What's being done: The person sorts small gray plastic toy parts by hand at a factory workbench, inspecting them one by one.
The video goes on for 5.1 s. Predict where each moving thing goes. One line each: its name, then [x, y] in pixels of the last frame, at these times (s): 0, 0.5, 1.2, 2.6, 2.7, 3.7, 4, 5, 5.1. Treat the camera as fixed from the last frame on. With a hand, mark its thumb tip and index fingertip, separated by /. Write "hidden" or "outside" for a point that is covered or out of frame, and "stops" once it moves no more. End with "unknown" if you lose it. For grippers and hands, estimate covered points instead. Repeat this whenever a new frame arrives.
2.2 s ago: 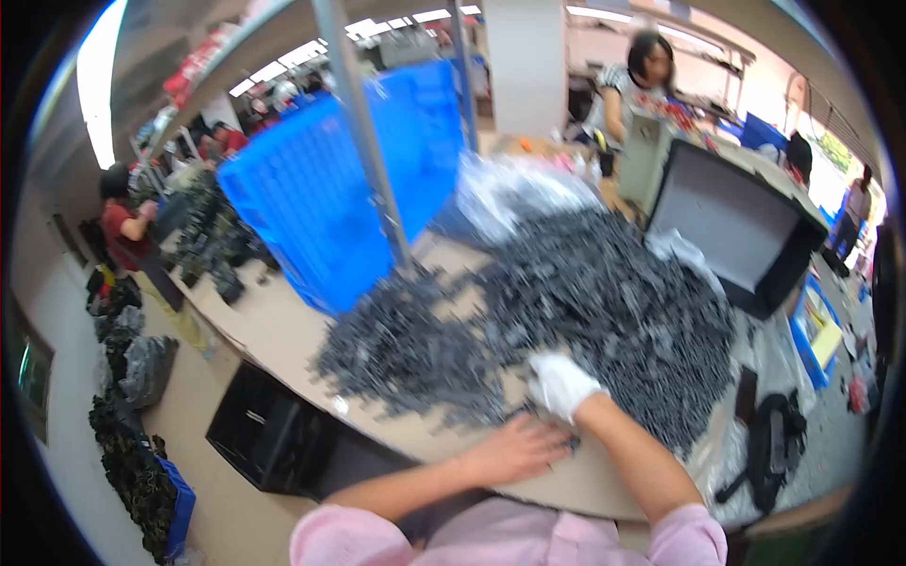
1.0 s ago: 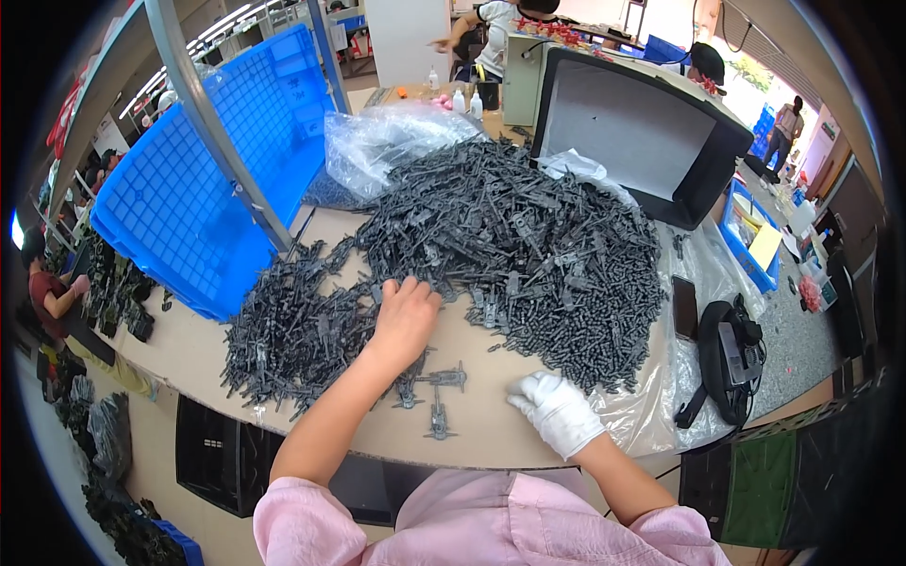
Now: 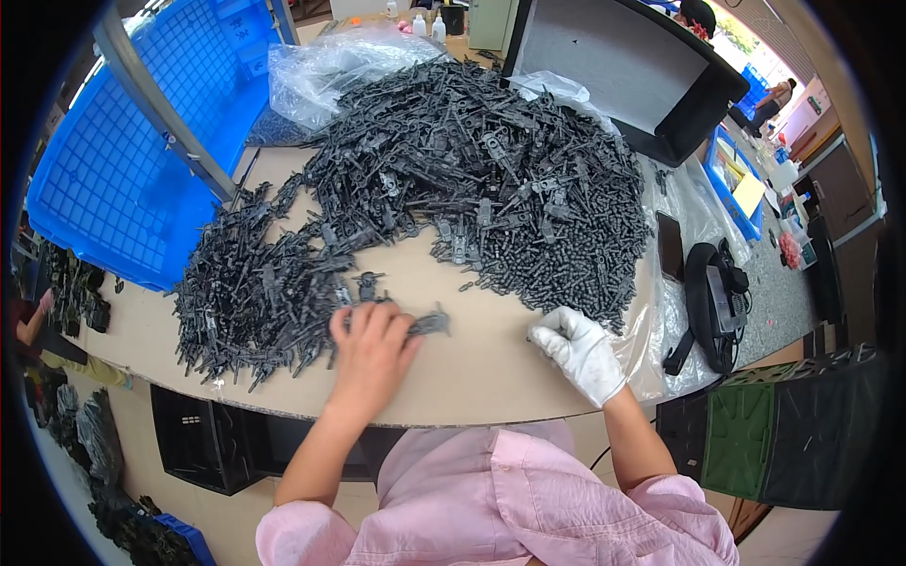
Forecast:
gray plastic toy gun part: [428, 324] [410, 319] [410, 319] [410, 319] [410, 319] hidden hidden hidden hidden
gray plastic toy gun part: hidden hidden [500, 345] [402, 322] stops
gray plastic toy gun part: hidden hidden hidden hidden hidden [461, 332] [491, 326] [482, 337] [480, 338]
left hand: [418, 341]/[411, 324] [445, 253]/[466, 246] [492, 359]/[484, 339] [470, 228]/[484, 219] [469, 229]/[482, 220] [461, 349]/[459, 325] [491, 345]/[478, 331] [479, 354]/[471, 333] [480, 355]/[472, 333]
right hand: [534, 335]/[538, 337] [519, 350]/[527, 347] [513, 331]/[518, 334] [498, 339]/[499, 327] [495, 340]/[498, 330] [494, 346]/[489, 338] [496, 344]/[502, 335] [499, 323]/[508, 322] [499, 324]/[507, 322]

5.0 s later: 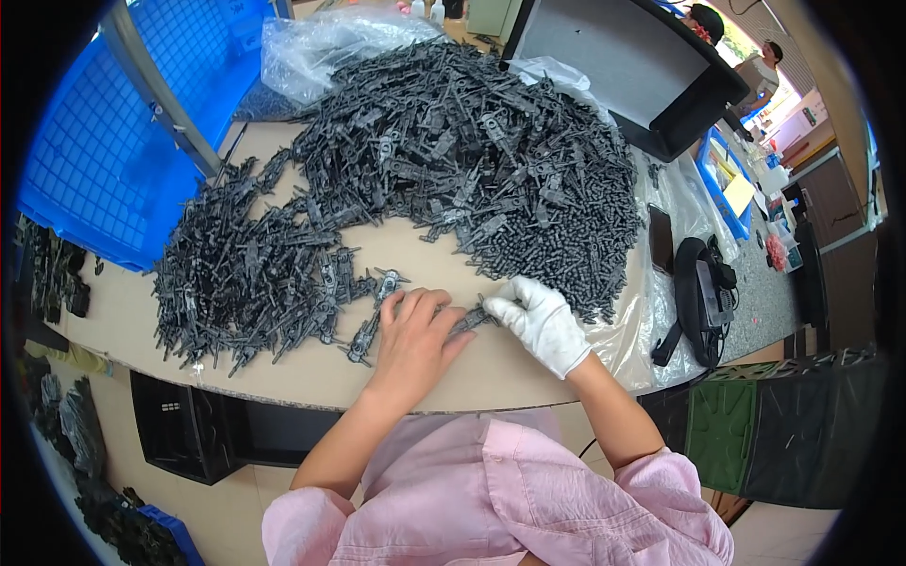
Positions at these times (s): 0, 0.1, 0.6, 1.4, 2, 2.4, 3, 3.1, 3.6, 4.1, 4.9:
gray plastic toy gun part: [471, 320] [470, 320] [461, 324] [434, 308] [414, 298] [414, 298] [414, 298] [414, 298] [414, 298] hidden hidden
gray plastic toy gun part: hidden hidden hidden hidden [477, 337] [468, 311] [468, 319] [465, 320] [461, 325] [398, 283] [398, 283]
left hand: [467, 338]/[460, 316] [468, 338]/[461, 316] [462, 337]/[454, 318] [474, 247]/[491, 209] [453, 351]/[455, 322] [461, 340]/[456, 310] [467, 341]/[464, 318] [468, 341]/[464, 318] [457, 341]/[454, 319] [422, 250]/[410, 229] [462, 266]/[452, 255]
right hand: [488, 306]/[497, 306] [488, 307]/[496, 306] [483, 319]/[486, 309] [491, 290]/[485, 281] [506, 287]/[494, 275] [502, 284]/[491, 270] [493, 310]/[495, 308] [490, 307]/[496, 305] [479, 314]/[484, 309] [470, 281]/[477, 277] [490, 326]/[492, 317]

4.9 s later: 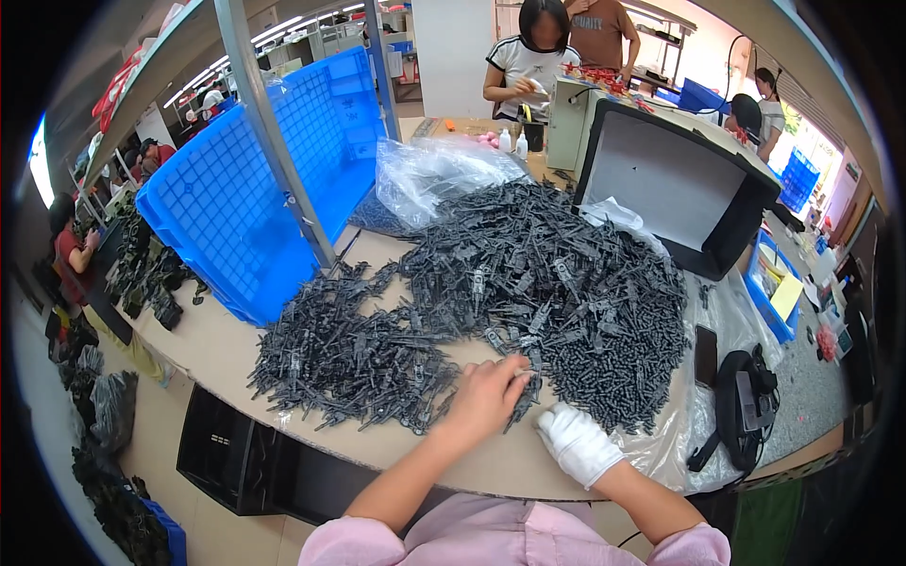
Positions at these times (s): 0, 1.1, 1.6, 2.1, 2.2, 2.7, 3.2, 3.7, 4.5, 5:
gray plastic toy gun part: [525, 398] [529, 419] [537, 445] [527, 448] [519, 440] [507, 433] [507, 433] hidden hidden hidden
gray plastic toy gun part: hidden [518, 406] [518, 406] [518, 406] [518, 406] [517, 388] [502, 421] [529, 430] [532, 421] [531, 430]
left hand: [524, 381]/[516, 372] [518, 432]/[514, 412] [531, 457]/[526, 439] [525, 459]/[521, 444] [514, 456]/[507, 439] [518, 400]/[509, 385] [509, 437]/[504, 421] [518, 441]/[519, 427] [526, 439]/[534, 420] [527, 442]/[520, 418]
right hand: [542, 432]/[544, 425] [557, 416]/[555, 418] [555, 436]/[561, 436] [544, 450]/[546, 442] [556, 424]/[559, 414] [552, 413]/[555, 404] [559, 403]/[557, 397] [546, 418]/[542, 408] [546, 425]/[528, 414] [562, 416]/[552, 415]

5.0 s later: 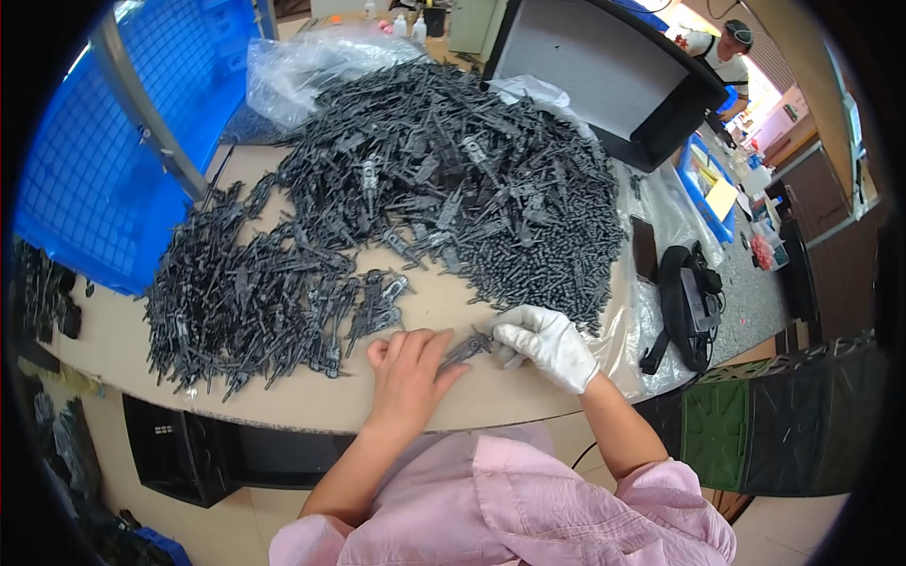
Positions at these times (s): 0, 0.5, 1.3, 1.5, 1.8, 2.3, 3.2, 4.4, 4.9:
gray plastic toy gun part: [464, 350] [465, 350] [400, 338] [400, 338] hidden hidden hidden hidden hidden
gray plastic toy gun part: hidden hidden hidden hidden [438, 299] [439, 326] [455, 322] [433, 338] [419, 347]
left hand: [461, 364]/[448, 337] [463, 368]/[454, 346] [395, 267]/[405, 256] [398, 252]/[405, 248] [433, 302]/[418, 292] [426, 343]/[405, 338] [452, 354]/[450, 339] [445, 354]/[434, 334] [422, 294]/[441, 278]
right hand: [497, 329]/[485, 328] [480, 338]/[487, 335] [476, 307]/[480, 300] [488, 306]/[491, 296] [477, 309]/[478, 303] [490, 300]/[489, 292] [462, 338]/[442, 338] [451, 340]/[459, 334] [480, 290]/[480, 287]

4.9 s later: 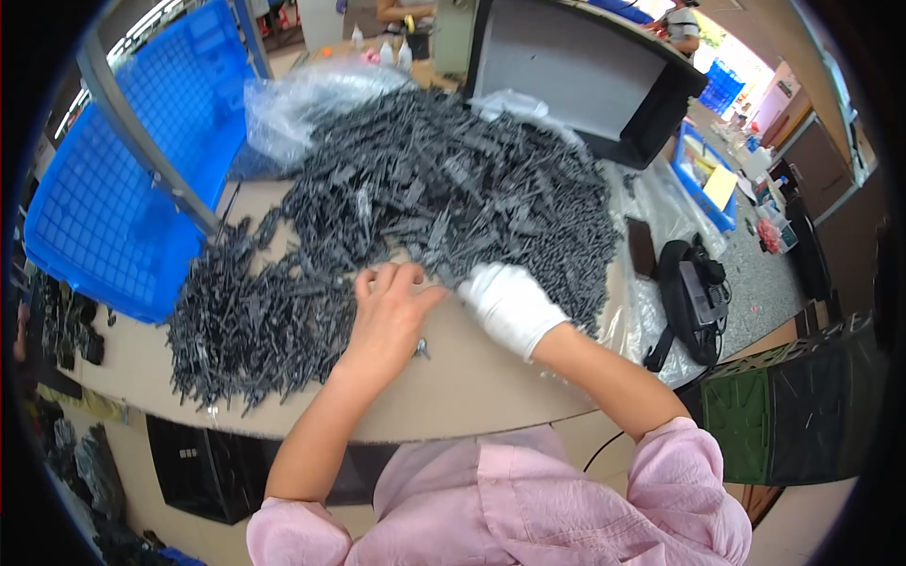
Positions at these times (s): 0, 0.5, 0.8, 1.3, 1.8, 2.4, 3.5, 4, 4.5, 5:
gray plastic toy gun part: hidden hidden hidden hidden [427, 303] [467, 334] [426, 344] [390, 317] stops
left hand: [418, 310]/[434, 293] [424, 282]/[436, 273] [441, 281]/[447, 276] [426, 280]/[433, 262] [416, 298]/[419, 289] [458, 352]/[451, 333] [432, 359]/[427, 339] [409, 282]/[405, 261] [449, 362]/[448, 342] [465, 375]/[457, 354]
right hand: [474, 302]/[475, 299] [450, 322]/[454, 320] [463, 335]/[456, 330] [498, 320]/[490, 311] [486, 325]/[482, 322] [489, 323]/[491, 324] [450, 323]/[450, 311] [458, 324]/[462, 311] [499, 345]/[492, 341] [486, 351]/[491, 346]

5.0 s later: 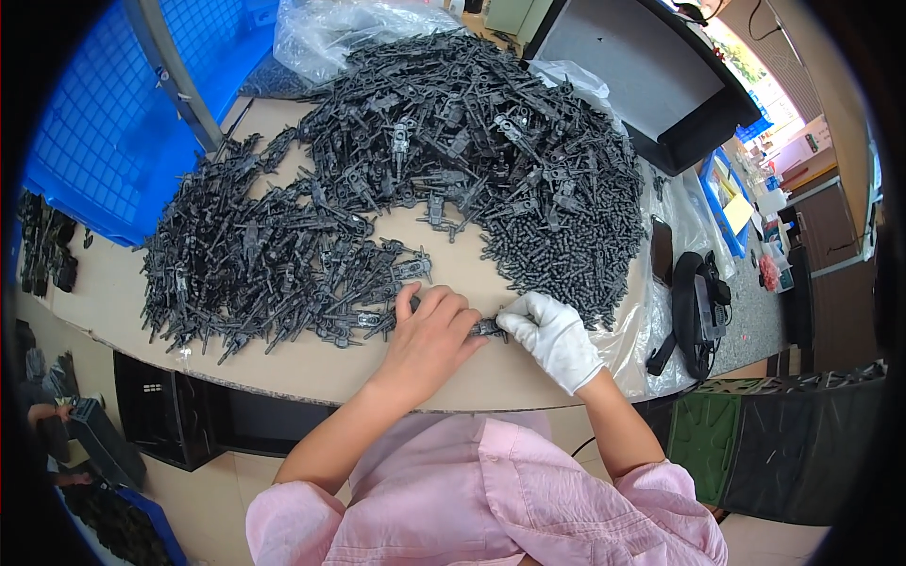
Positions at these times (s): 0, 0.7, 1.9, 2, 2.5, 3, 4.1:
gray plastic toy gun part: [486, 328] [473, 309] [364, 304] [365, 305] [356, 311] stops
gray plastic toy gun part: hidden hidden [350, 220] [350, 220] hidden hidden [466, 296]
left hand: [480, 342]/[476, 319] [463, 325]/[458, 301] [352, 323]/[345, 303] [353, 322]/[347, 298] [354, 243]/[362, 229] [504, 297]/[509, 276] [458, 316]/[449, 287]
right hand: [505, 320]/[510, 315] [496, 325]/[494, 307] [427, 310]/[409, 279] [450, 301]/[429, 274] [473, 305]/[464, 277] [530, 289]/[510, 259] [493, 319]/[481, 309]

